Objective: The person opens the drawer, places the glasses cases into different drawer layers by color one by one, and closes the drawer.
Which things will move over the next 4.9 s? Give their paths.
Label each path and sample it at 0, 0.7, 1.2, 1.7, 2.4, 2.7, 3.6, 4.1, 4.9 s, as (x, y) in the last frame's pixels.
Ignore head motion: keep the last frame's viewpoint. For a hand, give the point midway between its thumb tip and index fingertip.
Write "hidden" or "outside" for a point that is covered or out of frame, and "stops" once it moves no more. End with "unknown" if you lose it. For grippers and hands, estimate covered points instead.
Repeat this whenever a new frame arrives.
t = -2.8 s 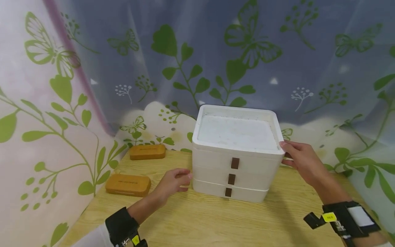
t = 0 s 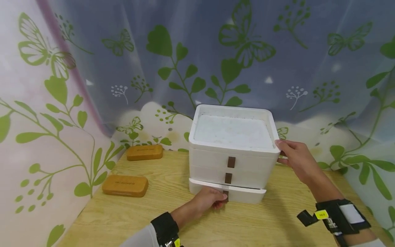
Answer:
white plastic drawer with brown pull tab: (228, 193) (227, 201) (227, 208) (228, 214) (227, 222) stops
left hand: (226, 196) (225, 207) (224, 213) (223, 221) (223, 231) (224, 234) (222, 237) (221, 231) (196, 203)

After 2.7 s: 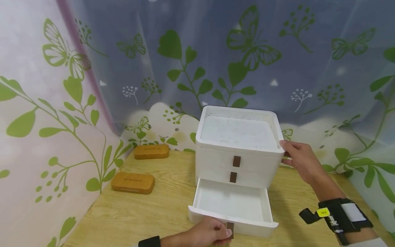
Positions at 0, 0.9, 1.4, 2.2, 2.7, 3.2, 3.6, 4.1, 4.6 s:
left hand: (229, 231) (226, 234) (226, 228) (202, 200) (181, 193) (160, 192) (153, 189) (149, 180) (148, 178)

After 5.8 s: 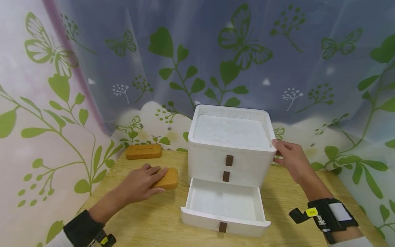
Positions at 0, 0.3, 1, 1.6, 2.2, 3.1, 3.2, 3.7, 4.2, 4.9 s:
orange-brown glasses case: (156, 179) (164, 181) (191, 185) (212, 191) (220, 197) stops
left hand: (168, 177) (176, 179) (201, 182) (220, 187) (226, 196) (223, 199) (223, 199) (225, 195) (226, 194) (225, 191)

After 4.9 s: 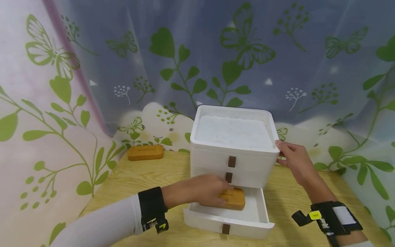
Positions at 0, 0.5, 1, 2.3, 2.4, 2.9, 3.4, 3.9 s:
left hand: (227, 192) (213, 180) (192, 169) (159, 151) (158, 151) (158, 151) (159, 151) (156, 156)

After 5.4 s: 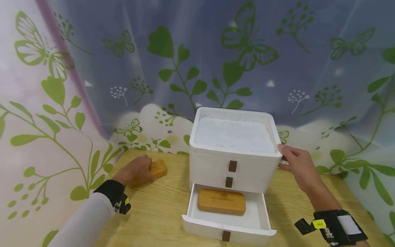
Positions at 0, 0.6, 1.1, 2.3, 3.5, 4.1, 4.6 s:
orange-brown glasses case: (149, 173) (148, 182) (153, 185) (193, 196) (218, 211) stops
left hand: (155, 172) (156, 177) (162, 180) (201, 192) (221, 208) (223, 209) (222, 211)

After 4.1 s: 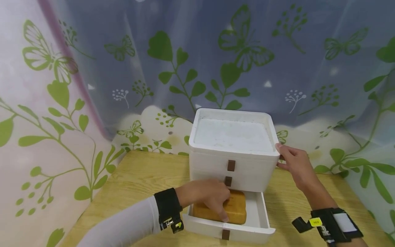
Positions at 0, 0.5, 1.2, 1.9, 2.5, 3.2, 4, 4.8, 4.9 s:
orange-brown glasses case: (232, 196) (232, 196) (226, 194) (223, 194) stops
left hand: (223, 208) (222, 210) (223, 207) (224, 208) (222, 208) (230, 214) (217, 232) (219, 238) (220, 239)

